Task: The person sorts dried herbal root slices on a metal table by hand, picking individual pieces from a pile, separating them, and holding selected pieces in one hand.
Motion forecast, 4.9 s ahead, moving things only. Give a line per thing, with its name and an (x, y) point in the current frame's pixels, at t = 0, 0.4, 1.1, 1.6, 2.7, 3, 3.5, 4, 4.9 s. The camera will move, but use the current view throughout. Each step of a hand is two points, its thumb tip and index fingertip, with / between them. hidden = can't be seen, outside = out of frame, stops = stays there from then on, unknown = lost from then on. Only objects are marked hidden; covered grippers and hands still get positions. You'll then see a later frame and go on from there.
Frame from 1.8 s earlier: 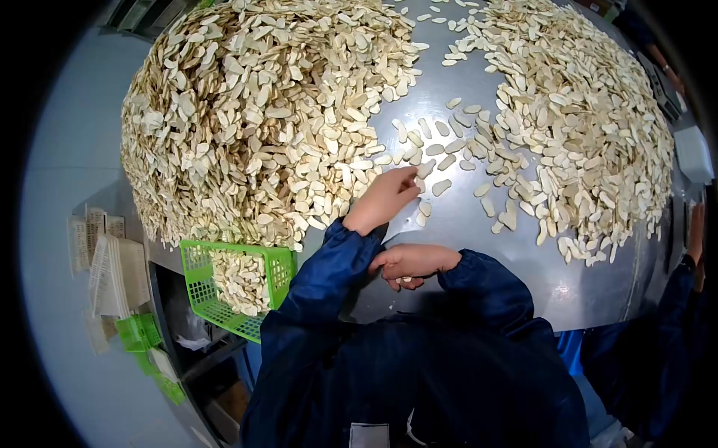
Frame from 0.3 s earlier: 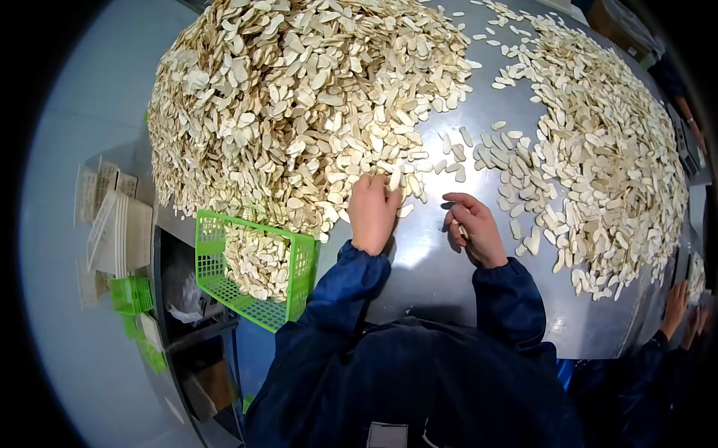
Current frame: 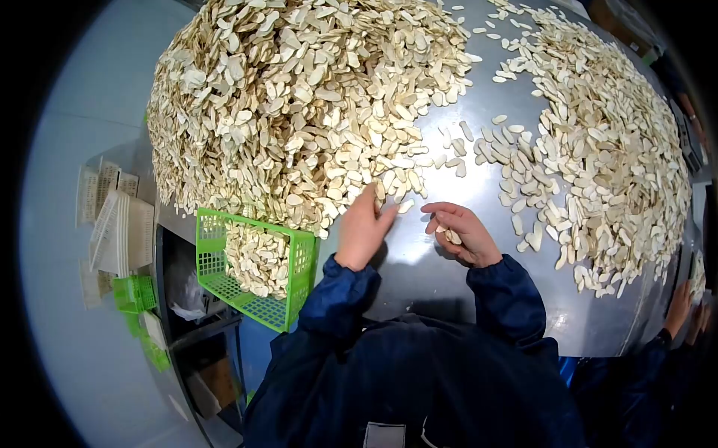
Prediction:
handful of dried root slices: (452, 236) (463, 207) (448, 220) (456, 222) (462, 214) (482, 210) (482, 210) (473, 242) (485, 235)
left hand: (400, 213)/(384, 193) (394, 214)/(397, 208) (397, 186)/(395, 173) (375, 205)/(375, 192) (427, 180)/(425, 168) (421, 205)/(416, 202) (433, 196)/(423, 190) (375, 248)/(366, 225) (435, 161)/(429, 160)
right hand: (439, 213)/(425, 206) (458, 190)/(461, 168) (440, 199)/(425, 203) (450, 200)/(444, 180) (466, 185)/(443, 195) (479, 183)/(469, 187) (478, 182)/(469, 186) (464, 218)/(452, 208) (486, 206)/(478, 200)

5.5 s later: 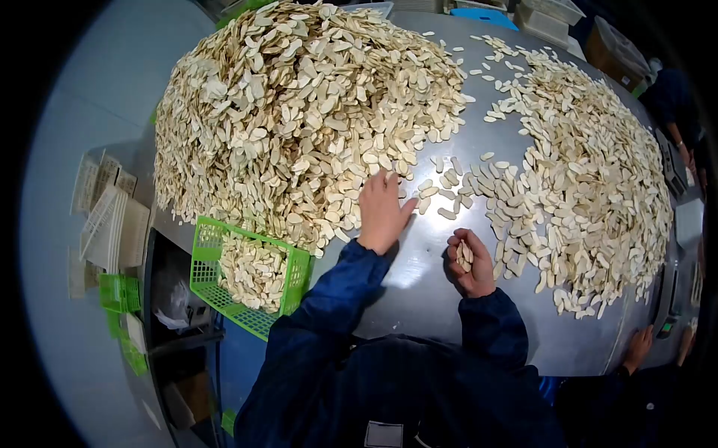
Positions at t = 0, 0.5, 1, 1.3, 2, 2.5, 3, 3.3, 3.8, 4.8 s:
handful of dried root slices: (464, 256) (465, 260) (455, 259) (462, 260) (458, 262) (468, 261) (454, 266) (429, 282) (421, 297) (418, 298)
left hand: (411, 197)/(395, 174) (392, 172)/(391, 166) (432, 214)/(435, 203) (406, 176)/(409, 167) (432, 209)/(428, 195) (362, 196)/(362, 188) (409, 228)/(410, 214) (370, 242)/(366, 223) (390, 232)/(387, 226) (378, 230)/(370, 228)
right hand: (471, 231)/(456, 231) (465, 237)/(457, 236) (468, 229)/(444, 227) (465, 235)/(453, 240) (456, 240)/(444, 245) (470, 233)/(457, 232) (454, 241)/(439, 250) (420, 264)/(410, 278) (405, 280)/(399, 294) (405, 288)/(389, 274)

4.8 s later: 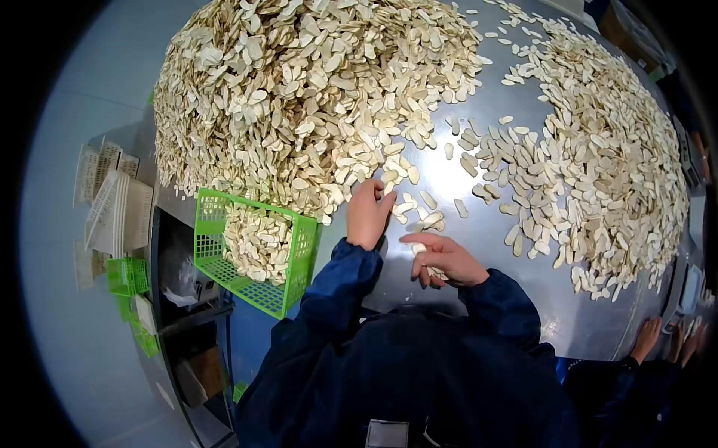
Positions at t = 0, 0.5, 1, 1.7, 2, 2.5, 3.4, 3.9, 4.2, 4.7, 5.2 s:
handful of dried root slices: (433, 269) (434, 256) (419, 260) (381, 239) (364, 238) stops
left hand: (390, 194)/(381, 193) (401, 226)/(396, 219) (385, 229)/(409, 233) (375, 213)/(387, 210) (359, 211)/(364, 208) (364, 213)/(369, 211) (365, 213)/(372, 211) (360, 213)/(367, 208) (358, 212)/(365, 202) (361, 214)/(367, 209) (361, 215)/(368, 210)
right hand: (419, 259)/(402, 243) (431, 229)/(413, 239) (411, 248)/(405, 245) (393, 195)/(401, 191) (394, 220)/(390, 206) (437, 172)/(438, 155) (426, 158)/(429, 160) (406, 159)/(418, 155) (370, 184)/(380, 174) (471, 163)/(471, 156) (406, 144)/(407, 137)

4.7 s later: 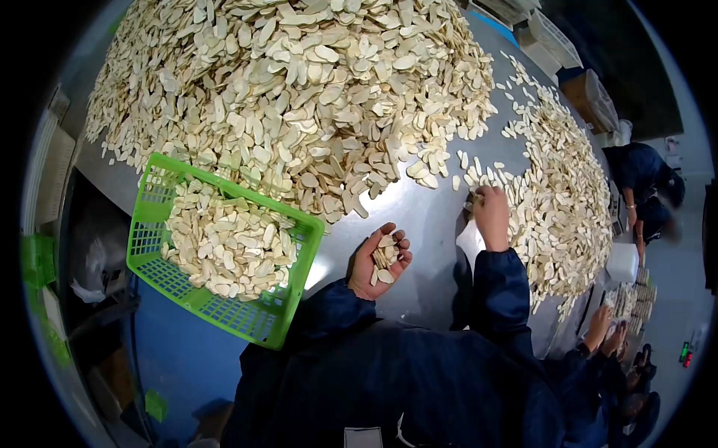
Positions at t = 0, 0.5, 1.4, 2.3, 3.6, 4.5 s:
left hand: (379, 230)/(390, 227) (381, 231)/(392, 228) (386, 235)/(395, 231) (381, 227)/(388, 222) (410, 232)/(428, 228) (414, 230)/(427, 228)
right hand: (477, 200)/(477, 194) (433, 169)/(433, 162) (482, 210)/(483, 211) (409, 295)/(399, 287) (504, 194)/(506, 195) (445, 148)/(429, 130)

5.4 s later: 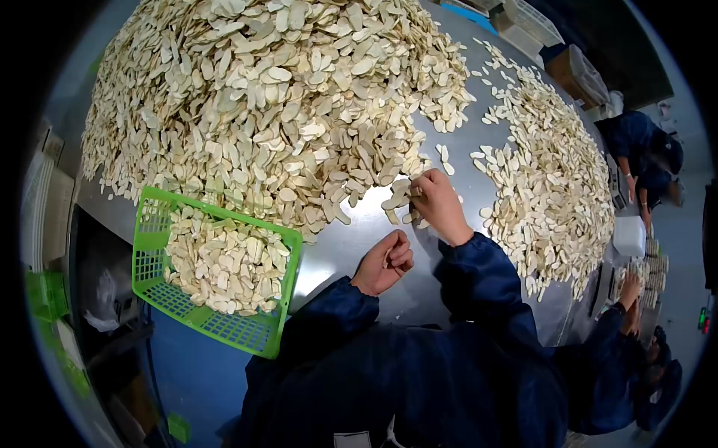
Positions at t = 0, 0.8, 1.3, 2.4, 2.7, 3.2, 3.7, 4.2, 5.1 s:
small bunch of dried root slices: (389, 258) hidden hidden (407, 276) (405, 271) (403, 265) stops
left hand: (395, 234)/(402, 242) (420, 261)/(424, 275) (423, 263)/(425, 276) (421, 265)/(428, 268) (425, 255)/(433, 247) (417, 248)/(425, 248) stops
right hand: (416, 195)/(419, 183) (422, 204)/(423, 191) (467, 194)/(472, 188) (452, 214)/(452, 200) (534, 204)/(538, 198) (417, 154)/(394, 148) (425, 166)/(432, 162) (445, 173)/(444, 168) (434, 190)/(439, 192)

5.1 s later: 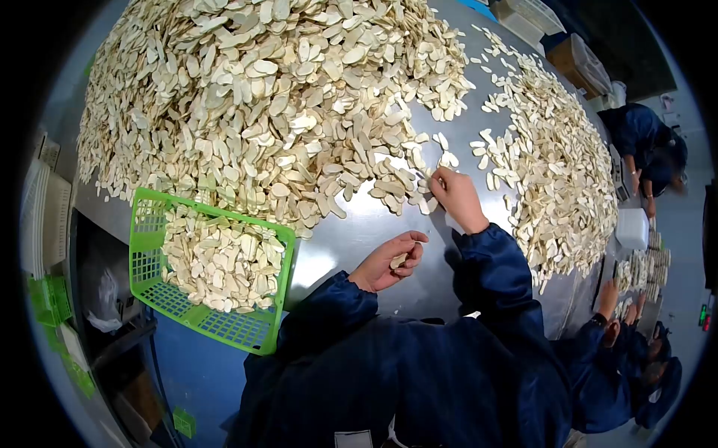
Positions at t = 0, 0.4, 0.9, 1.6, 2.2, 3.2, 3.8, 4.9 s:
pale oval root slice: hidden hidden hidden hidden (429, 185) (462, 177) hidden hidden
left hand: (414, 243)/(423, 242) (405, 229)/(425, 245) (392, 222)/(417, 237) (405, 231)/(421, 246) (413, 244)/(417, 253) (413, 250)/(418, 251) (410, 245)/(417, 249) (408, 237)/(424, 238)
right hand: (432, 181)/(437, 183) (423, 192)/(421, 191) (415, 207)/(415, 203) (417, 214)/(415, 208) (426, 190)/(427, 186) (464, 183)/(464, 180) (448, 224)/(456, 217) (466, 190)/(468, 191)

